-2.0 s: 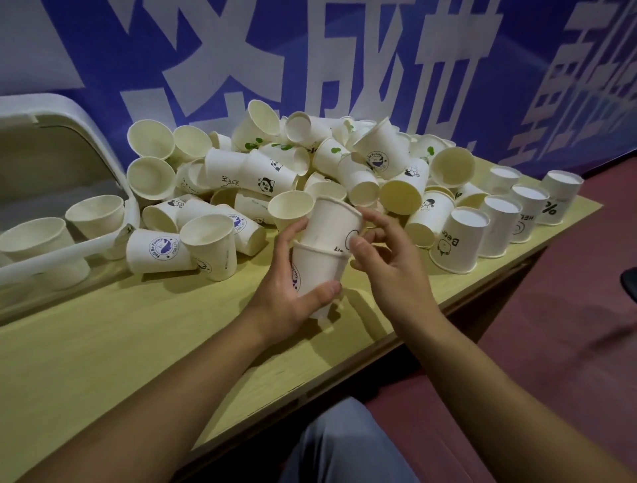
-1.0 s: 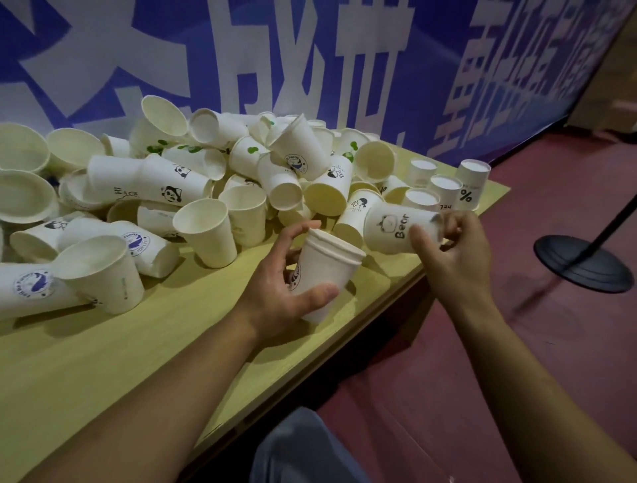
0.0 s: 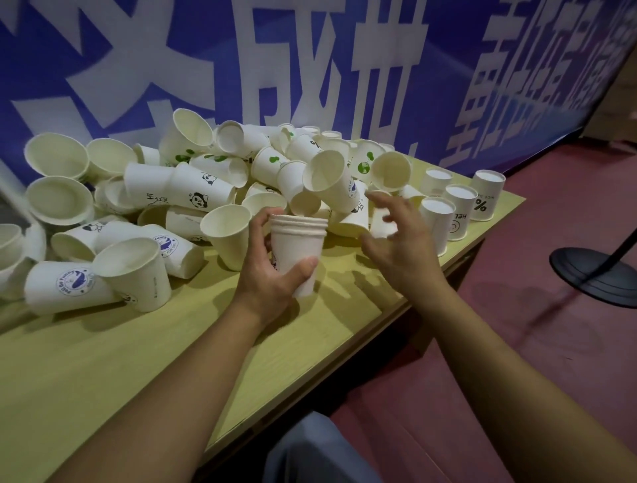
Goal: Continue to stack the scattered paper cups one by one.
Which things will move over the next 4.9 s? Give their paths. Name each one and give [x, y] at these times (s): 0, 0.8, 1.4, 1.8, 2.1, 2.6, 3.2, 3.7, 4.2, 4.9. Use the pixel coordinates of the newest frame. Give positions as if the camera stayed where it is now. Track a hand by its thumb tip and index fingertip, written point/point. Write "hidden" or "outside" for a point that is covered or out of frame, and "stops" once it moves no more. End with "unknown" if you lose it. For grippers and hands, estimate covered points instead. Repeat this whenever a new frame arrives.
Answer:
stack of nested white paper cups: [297, 251] [309, 257] [302, 251] [302, 253] [305, 256] [316, 267] [322, 274] [303, 254] [282, 246] [309, 260]
white paper cup with dark round logo: [332, 180] [347, 171] hidden hidden hidden hidden hidden hidden hidden hidden
white paper cup with small print: [383, 221] [383, 221] [383, 221] [383, 221] [377, 241] [385, 253] [351, 199] hidden hidden hidden
panda print paper cup: [366, 218] [366, 218] [366, 218] [366, 218] [366, 218] [366, 218] [366, 218] [366, 218] [329, 250] [320, 189]
left hand: [315, 258]/[282, 209] [329, 275]/[301, 201] [324, 271]/[289, 208] [325, 268]/[289, 204] [327, 272]/[297, 208] [333, 281]/[316, 217] [338, 285]/[323, 213] [319, 266]/[285, 201] [299, 251]/[257, 199] [328, 279]/[298, 199]
right hand: [360, 234]/[366, 191] [346, 175]/[377, 137] [352, 224]/[348, 209] [361, 254]/[373, 236] [377, 259]/[395, 241] [376, 260]/[384, 213] [351, 213]/[386, 162] [383, 242]/[346, 207] [333, 264]/[338, 226] [339, 178]/[356, 141]

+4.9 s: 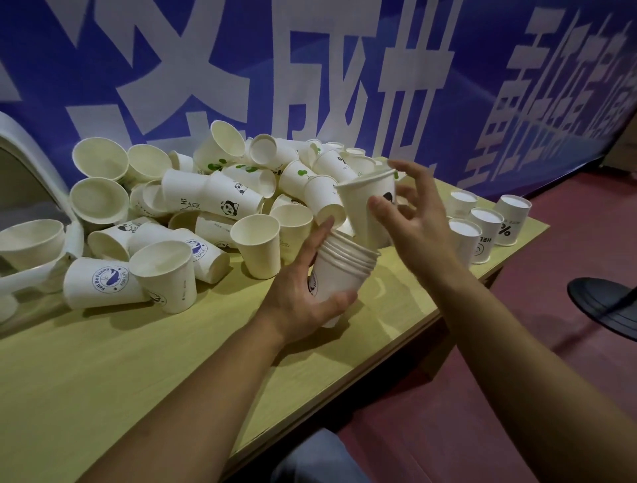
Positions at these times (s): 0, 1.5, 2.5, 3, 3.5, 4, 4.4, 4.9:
stack of nested white paper cups: [338, 274] [352, 288] [309, 255] [292, 248] [337, 276] [335, 275] [299, 272] [135, 316]
HELLO smiley paper cup: [463, 241] [394, 219] hidden hidden hidden hidden hidden hidden
percent sign paper cup: [323, 199] [323, 199] [323, 199] [328, 200] [363, 201] [356, 208] hidden hidden
left hand: [356, 293]/[331, 213] [362, 304]/[346, 229] [327, 261]/[280, 199] [308, 252]/[257, 203] [352, 290]/[325, 214] [352, 291]/[327, 215] [318, 285]/[287, 203] [157, 327]/[101, 250]
right hand: [373, 195]/[391, 161] [404, 231]/[430, 212] [354, 223]/[356, 205] [319, 223]/[325, 197] [380, 218]/[390, 202] [366, 231]/[386, 184] [346, 250]/[334, 227] [241, 265]/[271, 217]

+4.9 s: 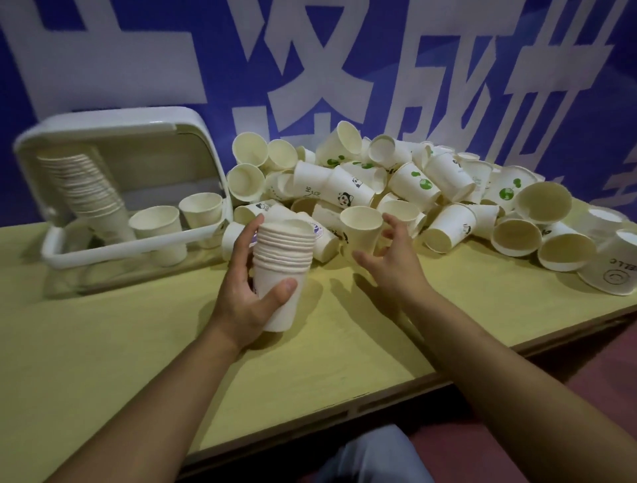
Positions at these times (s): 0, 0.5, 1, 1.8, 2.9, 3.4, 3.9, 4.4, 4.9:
stack of nested white paper cups: [282, 272] [279, 273] [303, 287] [298, 290] [292, 273] [295, 280] [217, 265] [213, 279] [256, 273]
paper cup with reading girl drawing: [361, 231] [352, 233] [351, 217] [313, 216] hidden hidden hidden hidden hidden
white paper cup with faint print: [401, 214] [401, 214] [401, 214] [401, 214] [386, 215] [315, 217] hidden hidden hidden
paper cup with blue whale logo: [320, 239] [320, 239] [320, 239] [320, 239] [320, 239] [320, 239] [320, 239] [313, 236] [306, 232]
left hand: [296, 284]/[267, 218] [293, 282]/[266, 213] [318, 310]/[303, 227] [315, 309]/[290, 221] [308, 293]/[279, 212] [314, 301]/[286, 214] [239, 266]/[204, 203] [232, 281]/[205, 220] [273, 301]/[248, 221]
right hand: [351, 250]/[383, 211] [340, 236]/[374, 202] [356, 212]/[395, 170] [330, 245]/[354, 188] [377, 213]/[414, 185] [325, 227]/[341, 194] [290, 252]/[302, 206] [278, 240]/[299, 200] [280, 245]/[276, 214]

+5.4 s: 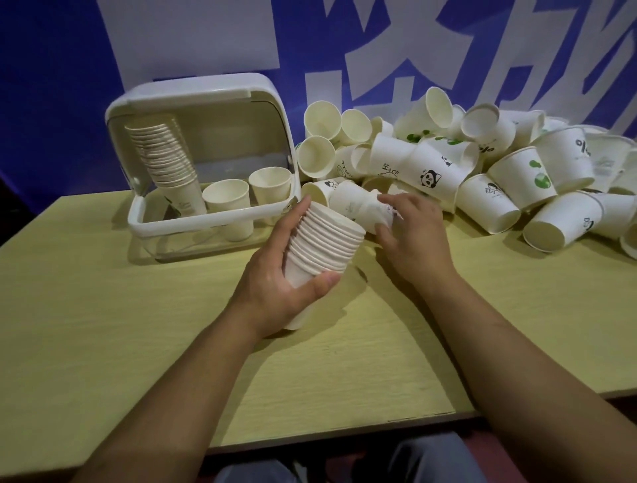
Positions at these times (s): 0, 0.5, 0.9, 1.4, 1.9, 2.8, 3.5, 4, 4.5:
stack of nested white paper cups: [318, 259] [320, 260] [319, 266] [304, 253] [296, 247] [315, 255] [285, 241] [276, 236] [333, 246]
paper cup with blue whale logo: [372, 211] [398, 191] [348, 193] hidden hidden hidden hidden hidden hidden
paper cup with green leaf print: [345, 198] [345, 198] [345, 198] [345, 198] [347, 204] [377, 156] [299, 186] hidden hidden
paper cup with blue whale logo: [309, 224] [309, 224] [309, 224] [309, 224] [309, 224] [309, 224] [309, 224] [323, 225] [372, 166]
left hand: [341, 280]/[312, 196] [340, 285]/[319, 199] [339, 288]/[315, 198] [323, 273]/[292, 193] [314, 263]/[282, 189] [331, 286]/[311, 201] [304, 259]/[271, 187] [296, 250]/[258, 181] [349, 282]/[330, 192]
right hand: [379, 225]/[379, 197] [414, 188]/[426, 175] [360, 220]/[382, 173] [356, 226]/[342, 208] [334, 220]/[341, 172] [373, 188]/[422, 134] [340, 206]/[325, 186] [316, 239]/[320, 202] [365, 194]/[403, 121]

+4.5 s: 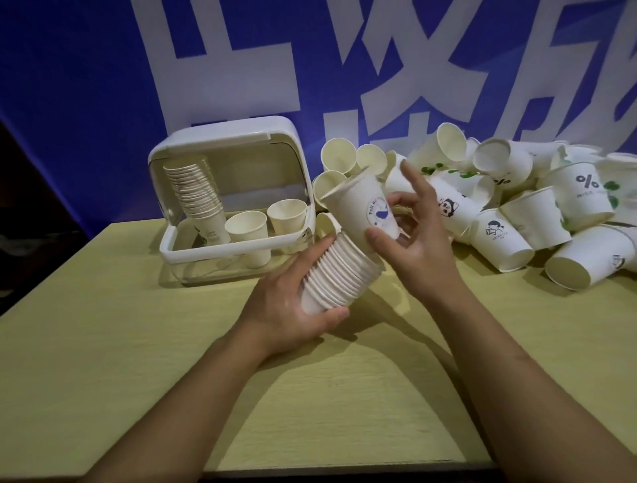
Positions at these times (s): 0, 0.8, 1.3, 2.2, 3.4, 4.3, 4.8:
stack of nested white paper cups: [335, 279] outside [636, 292] outside outside outside [600, 284]
left hand: [351, 315]/[332, 228] outside outside/[597, 227] outside outside outside/[629, 232] [625, 291]/[559, 230]
right hand: [366, 230]/[401, 163] outside outside outside outside outside outside

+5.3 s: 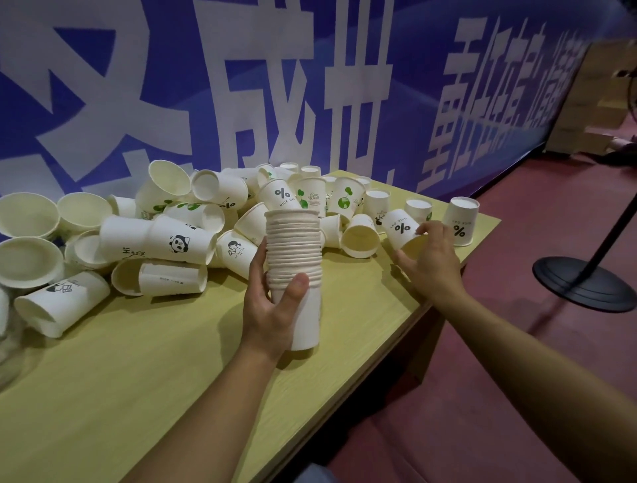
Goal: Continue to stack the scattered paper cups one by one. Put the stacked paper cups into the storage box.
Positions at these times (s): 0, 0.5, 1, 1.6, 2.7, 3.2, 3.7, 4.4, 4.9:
stack of nested white paper cups: [295, 276] [316, 276] outside hidden outside outside stops
percent sign paper cup: [403, 230] [377, 187] hidden hidden hidden hidden hidden hidden hidden
white paper cup with black lettering: [124, 240] [124, 240] [124, 240] [124, 240] [124, 240] [124, 240] [124, 240] outside outside
left hand: [306, 278]/[272, 239] [334, 298]/[297, 230] [146, 417]/[61, 322] outside outside outside [96, 250]/[70, 225] outside outside
right hand: [393, 249]/[418, 229] [402, 192]/[400, 154] [122, 302]/[89, 279] outside outside outside outside outside outside

